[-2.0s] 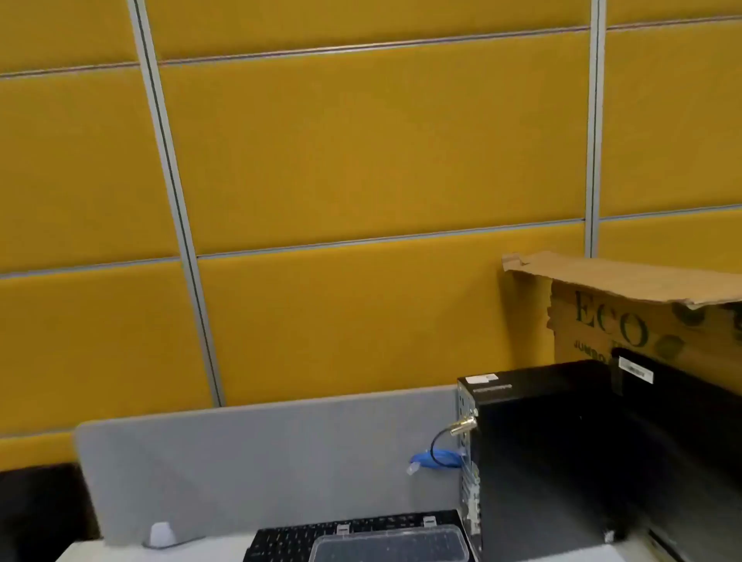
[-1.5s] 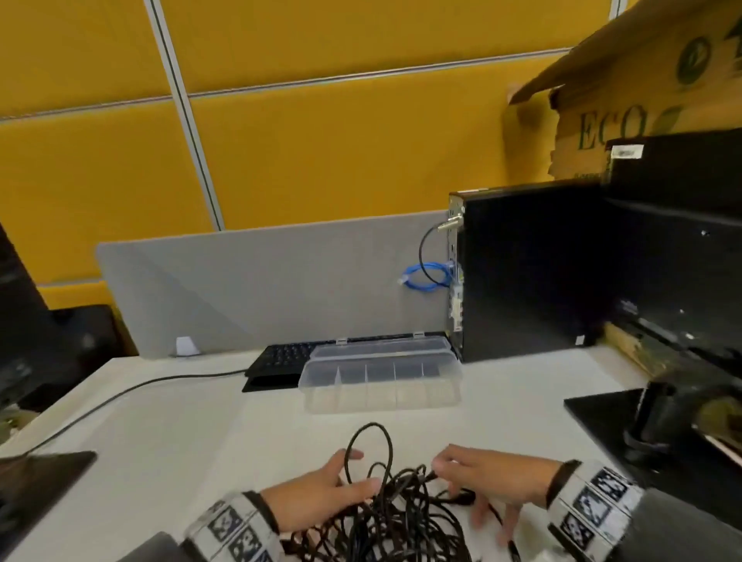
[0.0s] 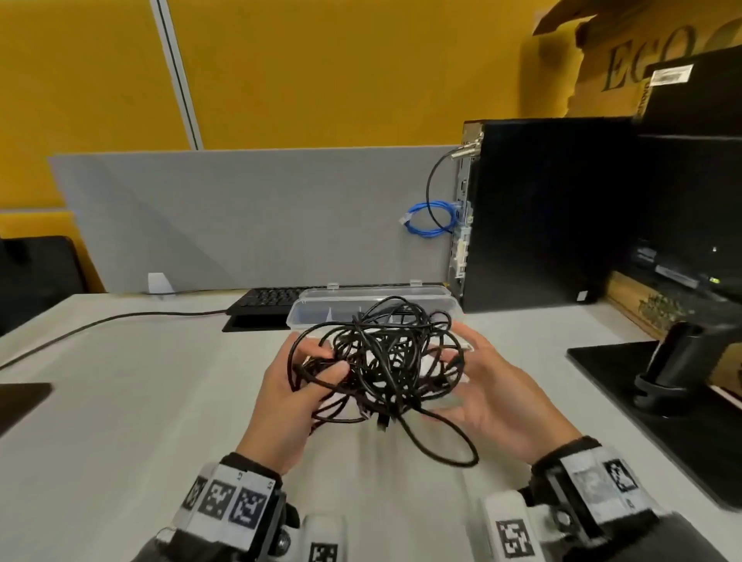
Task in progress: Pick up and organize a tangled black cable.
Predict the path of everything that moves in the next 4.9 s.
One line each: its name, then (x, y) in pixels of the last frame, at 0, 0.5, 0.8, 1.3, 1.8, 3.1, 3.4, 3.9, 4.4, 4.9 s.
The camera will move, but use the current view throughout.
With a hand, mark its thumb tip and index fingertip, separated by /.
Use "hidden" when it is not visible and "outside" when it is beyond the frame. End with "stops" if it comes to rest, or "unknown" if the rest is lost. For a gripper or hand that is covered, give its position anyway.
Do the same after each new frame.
tangled black cable bundle: (383, 362) (408, 361) (391, 402) (357, 353) (359, 361) (353, 354) (351, 360) (349, 335) (366, 348) (364, 353)
left hand: (347, 373)/(330, 363) (350, 402)/(346, 337) (387, 403)/(384, 377) (335, 359)/(345, 372) (340, 363)/(354, 381) (328, 351)/(337, 366) (325, 367)/(336, 370) (314, 348)/(324, 355) (337, 362)/(327, 324) (347, 372)/(333, 326)
right hand: (447, 344)/(439, 318) (456, 345)/(457, 321) (432, 373)/(424, 334) (461, 330)/(454, 338) (426, 352)/(409, 322) (453, 255)/(430, 259) (441, 259)/(433, 257) (436, 277)/(426, 291) (310, 348)/(318, 336) (357, 304)/(360, 301)

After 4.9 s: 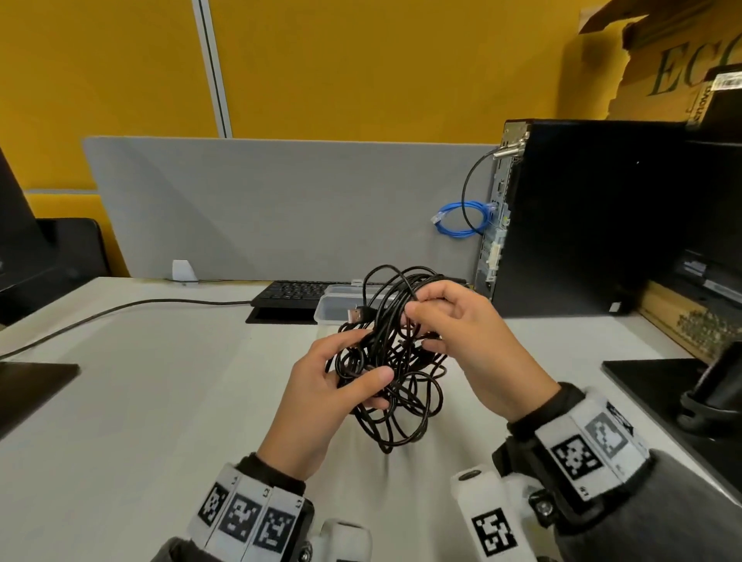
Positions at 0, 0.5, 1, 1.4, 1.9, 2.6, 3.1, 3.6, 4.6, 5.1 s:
tangled black cable bundle: (392, 353) (390, 374) (382, 353) (362, 334) (364, 335) (378, 341) (372, 352) (375, 349) (350, 343) (359, 358)
left hand: (392, 374)/(374, 325) (372, 352)/(375, 371) (320, 326)/(347, 359) (298, 315)/(343, 332) (305, 328)/(337, 330) (308, 320)/(341, 324) (309, 316)/(342, 338) (297, 319)/(347, 334) (280, 319)/(317, 350) (296, 324)/(319, 361)
right hand: (402, 303)/(405, 300) (408, 325)/(391, 322) (518, 280)/(529, 311) (518, 308)/(520, 269) (433, 303)/(439, 316) (534, 276)/(523, 269) (528, 252)/(517, 202) (497, 275)/(478, 255) (431, 296)/(430, 307) (395, 315)/(389, 315)

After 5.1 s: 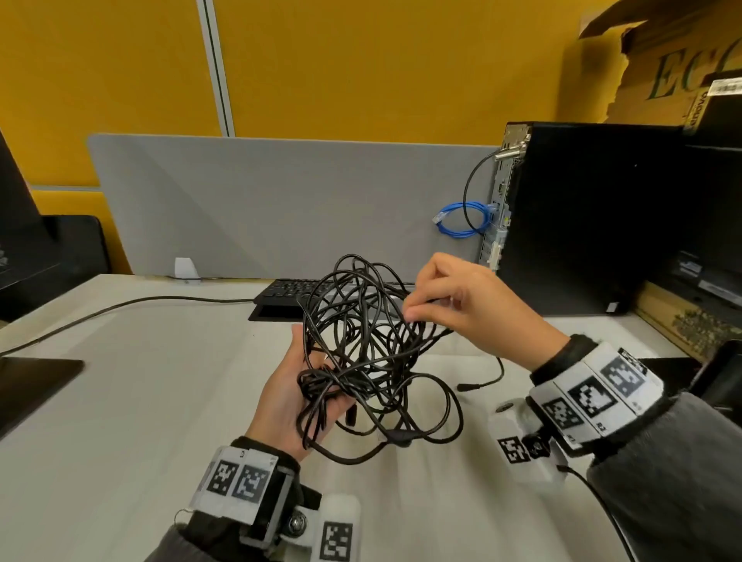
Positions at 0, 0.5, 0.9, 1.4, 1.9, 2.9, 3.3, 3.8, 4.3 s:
tangled black cable bundle: (365, 353) (353, 341) (342, 335) (313, 324) (318, 327) (324, 328) (331, 331) (321, 320) (288, 311)
left hand: (302, 320)/(326, 357) (294, 321)/(324, 345) (276, 314)/(328, 318) (243, 313)/(283, 311) (253, 316)/(287, 311) (266, 315)/(303, 313) (276, 315)/(301, 313) (310, 320)/(303, 338) (266, 323)/(257, 353)
right hand: (401, 312)/(394, 312) (383, 369)/(383, 363) (383, 367)/(412, 390) (448, 344)/(491, 341) (460, 311)/(450, 283) (394, 356)/(393, 369) (362, 358)/(348, 357) (398, 306)/(392, 333) (438, 325)/(437, 345)

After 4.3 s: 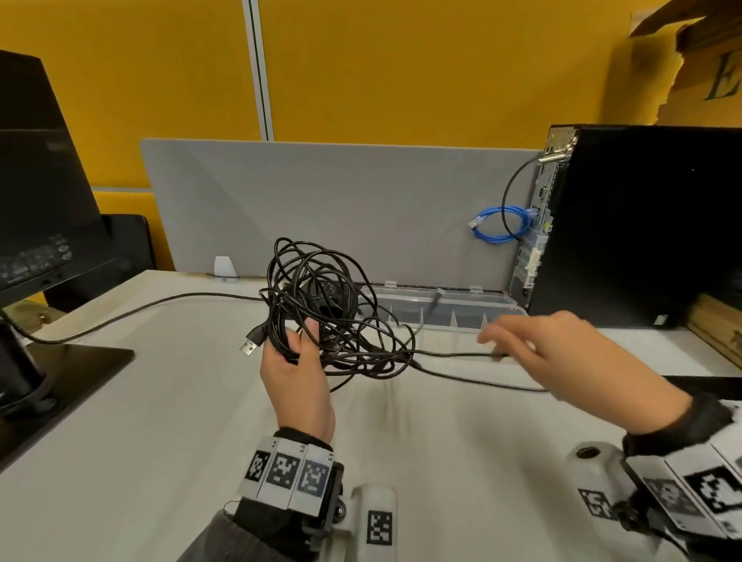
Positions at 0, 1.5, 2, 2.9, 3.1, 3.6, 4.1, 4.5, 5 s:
tangled black cable bundle: (330, 311) (303, 317) (280, 324) (379, 337) (392, 344) (415, 367) (429, 386) (441, 383) (464, 409)
left hand: (307, 322)/(300, 351) (267, 325)/(271, 348) (242, 330)/(250, 337) (367, 354)/(347, 297) (363, 374)/(347, 293) (396, 394)/(382, 324) (409, 357)/(409, 358) (347, 254)/(355, 244) (462, 314)/(453, 335)
right hand: (482, 331)/(479, 351) (395, 357)/(407, 379) (525, 283)/(522, 318) (437, 334)/(422, 343) (424, 348)/(418, 357) (431, 358)/(437, 383) (441, 336)/(441, 302) (460, 346)/(469, 367) (467, 328)/(474, 364)

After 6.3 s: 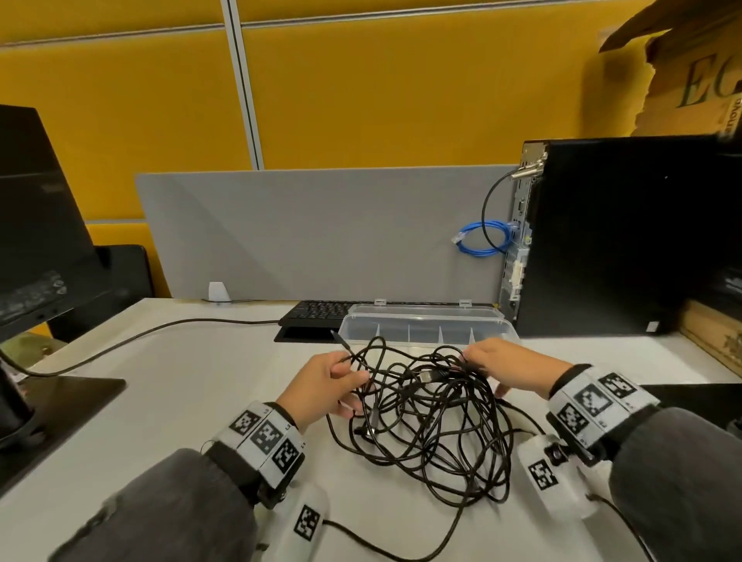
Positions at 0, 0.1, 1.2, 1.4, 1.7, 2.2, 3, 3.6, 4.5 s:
tangled black cable bundle: (427, 415) (428, 411) (398, 392) (395, 392) (412, 413) (401, 410) (383, 418) (382, 426) (369, 414)
left hand: (367, 374)/(344, 375) (373, 377)/(352, 363) (338, 360)/(309, 344) (338, 360)/(309, 347) (362, 312)/(324, 260) (358, 350)/(341, 376) (335, 355)/(353, 370) (326, 342)/(350, 365) (342, 396)/(331, 355)
right hand: (465, 357)/(462, 375) (458, 354)/(456, 365) (421, 338)/(406, 362) (425, 342)/(424, 372) (406, 340)/(425, 360) (542, 257)/(536, 259) (570, 190)/(550, 194) (408, 349)/(395, 337) (438, 341)/(458, 344)

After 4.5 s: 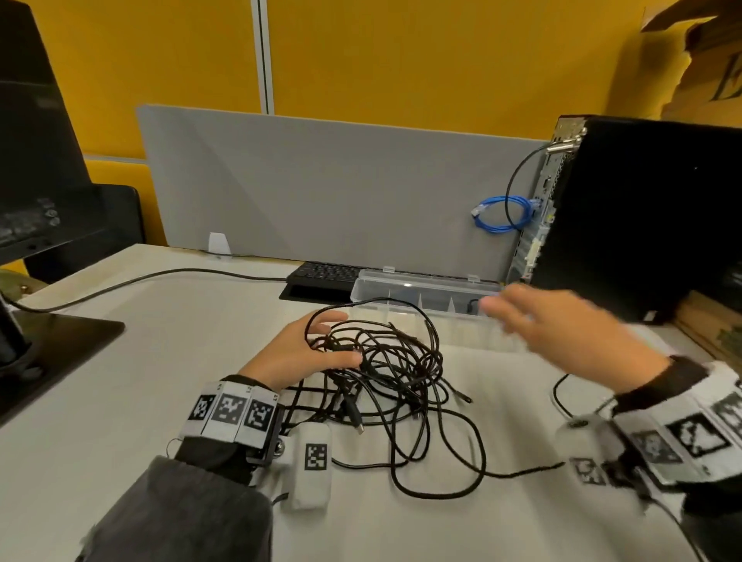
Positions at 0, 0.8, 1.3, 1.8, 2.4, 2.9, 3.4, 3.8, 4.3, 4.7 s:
tangled black cable bundle: (388, 373) (365, 346) (354, 346) (372, 341) (393, 350) (404, 383) (415, 395) (394, 388) (401, 378) (404, 382)
left hand: (364, 353)/(351, 313) (345, 325)/(324, 309) (334, 313)/(310, 299) (347, 309)/(345, 296) (354, 318)/(363, 314) (415, 351)/(417, 331) (438, 369)/(438, 357) (353, 300)/(364, 323) (337, 288)/(348, 310) (356, 299)/(363, 325)
right hand: (478, 303)/(487, 310) (487, 291)/(485, 316) (523, 288)/(521, 278) (428, 343)/(427, 344) (452, 310)/(468, 257) (414, 332)/(397, 315) (419, 313)/(426, 345) (407, 374)/(412, 343) (452, 321)/(446, 326) (436, 344)/(431, 339)

